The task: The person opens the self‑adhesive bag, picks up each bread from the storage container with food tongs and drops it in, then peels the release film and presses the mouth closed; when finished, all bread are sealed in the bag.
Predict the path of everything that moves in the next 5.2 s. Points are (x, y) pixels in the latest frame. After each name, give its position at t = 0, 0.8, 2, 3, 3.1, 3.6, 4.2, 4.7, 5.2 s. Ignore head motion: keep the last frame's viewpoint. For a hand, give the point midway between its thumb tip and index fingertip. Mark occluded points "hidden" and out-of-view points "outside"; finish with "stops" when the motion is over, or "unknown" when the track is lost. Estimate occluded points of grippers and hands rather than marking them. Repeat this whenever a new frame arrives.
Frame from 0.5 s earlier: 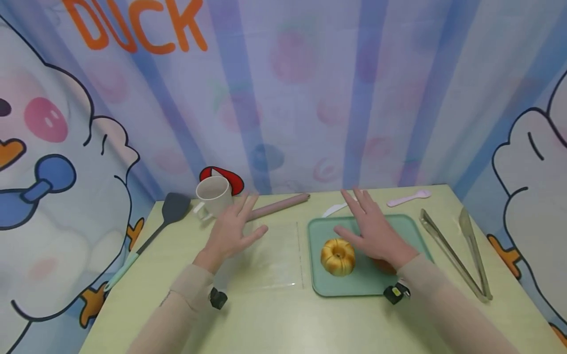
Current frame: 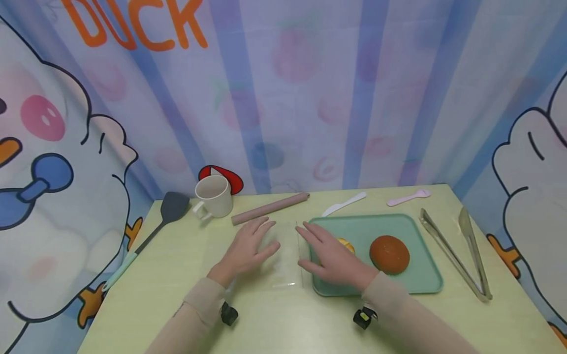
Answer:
left hand: (277, 228) (285, 247) (278, 241) (270, 235) stops
right hand: (297, 239) (293, 254) (294, 257) (293, 259) (293, 259) (300, 245) (369, 225) (434, 233) (456, 246)

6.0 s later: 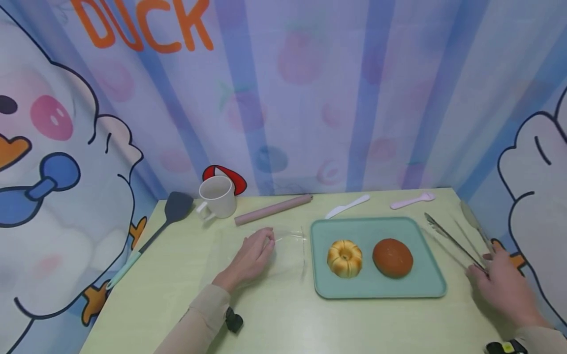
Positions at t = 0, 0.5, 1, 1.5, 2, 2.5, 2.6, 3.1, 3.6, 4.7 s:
round brown bun: (392, 258) (392, 258) (392, 258) (392, 258) (392, 257) (396, 248) (397, 244) (381, 228) (347, 227) (307, 245)
metal food tongs: (469, 245) (460, 235) (441, 256) (432, 266) (427, 266) (428, 259) (430, 255) (414, 241) (379, 236) (334, 246)
right hand: (466, 248) (456, 238) (433, 249) (424, 262) (420, 262) (424, 257) (425, 253) (411, 241) (380, 235) (338, 242)

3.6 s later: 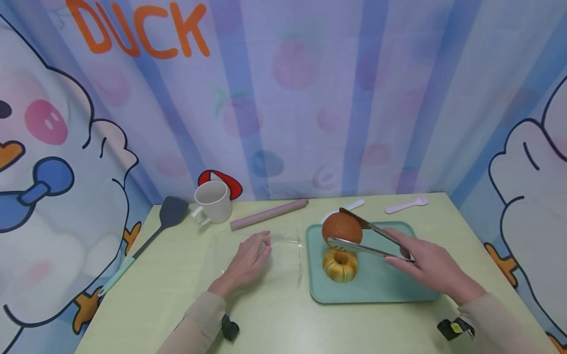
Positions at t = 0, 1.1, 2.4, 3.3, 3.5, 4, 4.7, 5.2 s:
round brown bun: (342, 231) (302, 249) (289, 254) (278, 256) (276, 255) (270, 258) hidden hidden
metal food tongs: (373, 239) (329, 249) (313, 249) (301, 253) (297, 253) (289, 254) (285, 253) (283, 255)
right hand: (375, 239) (334, 245) (315, 243) (303, 246) (299, 247) (292, 251) (289, 248) (285, 250)

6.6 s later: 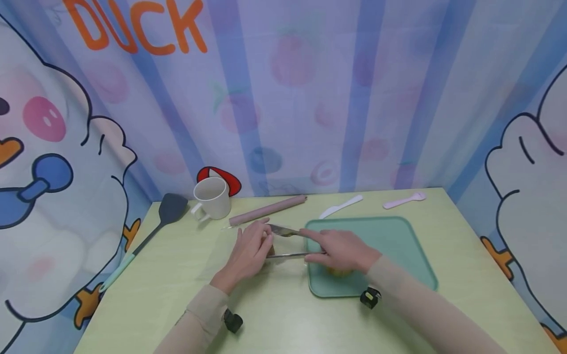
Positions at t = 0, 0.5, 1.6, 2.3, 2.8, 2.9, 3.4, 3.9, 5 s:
yellow pumpkin-shaped bread: (338, 265) (338, 265) (338, 265) (338, 265) (338, 265) (338, 265) (342, 258) (341, 255) (333, 240)
metal food tongs: (299, 245) (303, 244) (328, 248) (363, 251) (372, 258) (372, 258) (371, 262) (369, 260) (364, 246)
right hand: (299, 239) (304, 239) (329, 242) (362, 246) (373, 253) (373, 254) (371, 256) (370, 255) (365, 244)

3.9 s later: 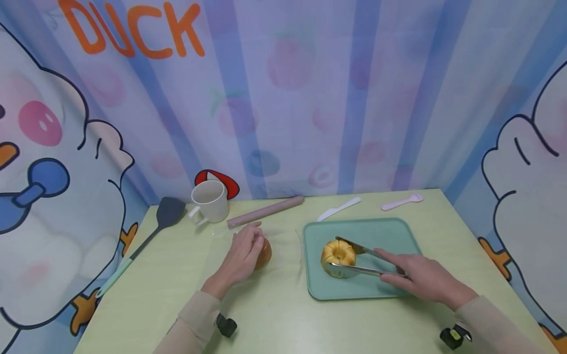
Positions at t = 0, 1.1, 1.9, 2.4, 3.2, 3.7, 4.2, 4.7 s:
yellow pumpkin-shaped bread: (338, 258) (332, 243) (303, 249) (296, 256) (296, 254) (288, 254) (288, 256) (281, 255)
metal food tongs: (368, 262) (362, 248) (332, 252) (325, 256) (323, 253) (314, 255) (323, 255) (316, 257)
right hand: (369, 257) (364, 246) (337, 248) (331, 251) (326, 251) (317, 251) (326, 252) (320, 253)

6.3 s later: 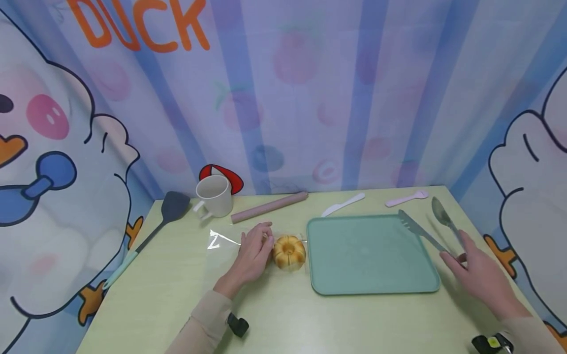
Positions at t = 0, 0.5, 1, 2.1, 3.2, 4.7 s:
metal food tongs: (440, 235) (460, 249) (461, 251) (464, 259) stops
left hand: (272, 233) (273, 232) (272, 232) (277, 223) (291, 221) (297, 224)
right hand: (437, 235) (455, 246) (456, 249) (431, 238) (321, 249) (295, 272)

